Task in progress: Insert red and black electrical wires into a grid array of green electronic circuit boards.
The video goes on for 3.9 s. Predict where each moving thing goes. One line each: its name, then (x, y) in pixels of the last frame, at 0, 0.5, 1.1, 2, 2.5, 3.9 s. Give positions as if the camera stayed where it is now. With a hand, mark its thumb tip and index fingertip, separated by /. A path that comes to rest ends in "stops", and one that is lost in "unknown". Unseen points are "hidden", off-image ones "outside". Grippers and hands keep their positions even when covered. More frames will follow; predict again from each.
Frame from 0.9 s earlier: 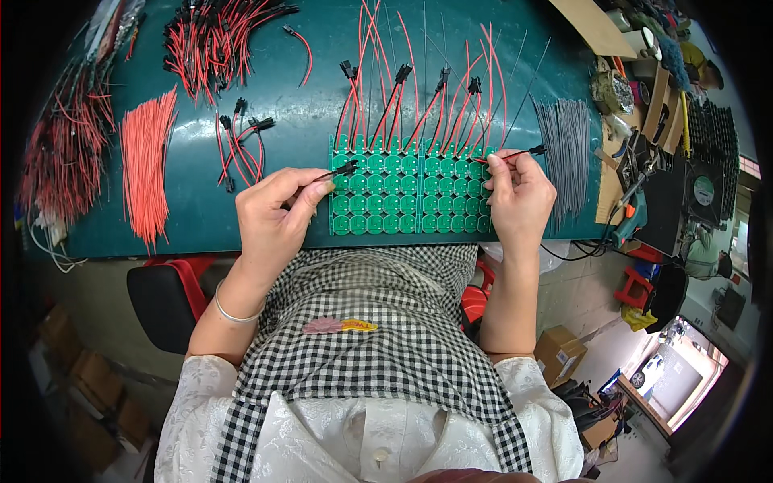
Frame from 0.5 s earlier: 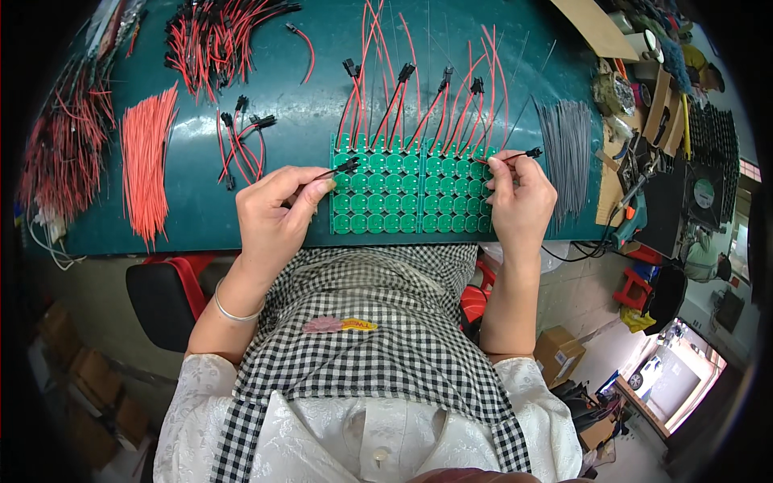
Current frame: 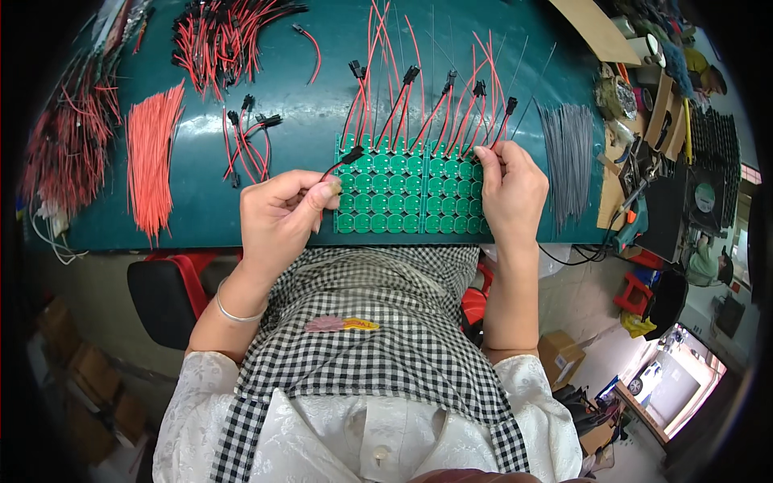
red and black wire with connector: (329, 173) (412, 197) (535, 176) (525, 178) (526, 177) (504, 159)
red and black wire with connector: (246, 136) (246, 136) (239, 128) (229, 117) (253, 135) (271, 154)
left hand: (329, 184)/(336, 178) (399, 218)/(416, 213) (317, 150)/(310, 138) (236, 114)/(235, 111) (266, 135)/(259, 131) (141, 170)/(130, 174)
right hand: (480, 148)/(494, 159) (452, 188)/(458, 178) (511, 168)/(513, 166) (504, 165)/(508, 165) (504, 164)/(508, 164) (504, 158)/(512, 156)

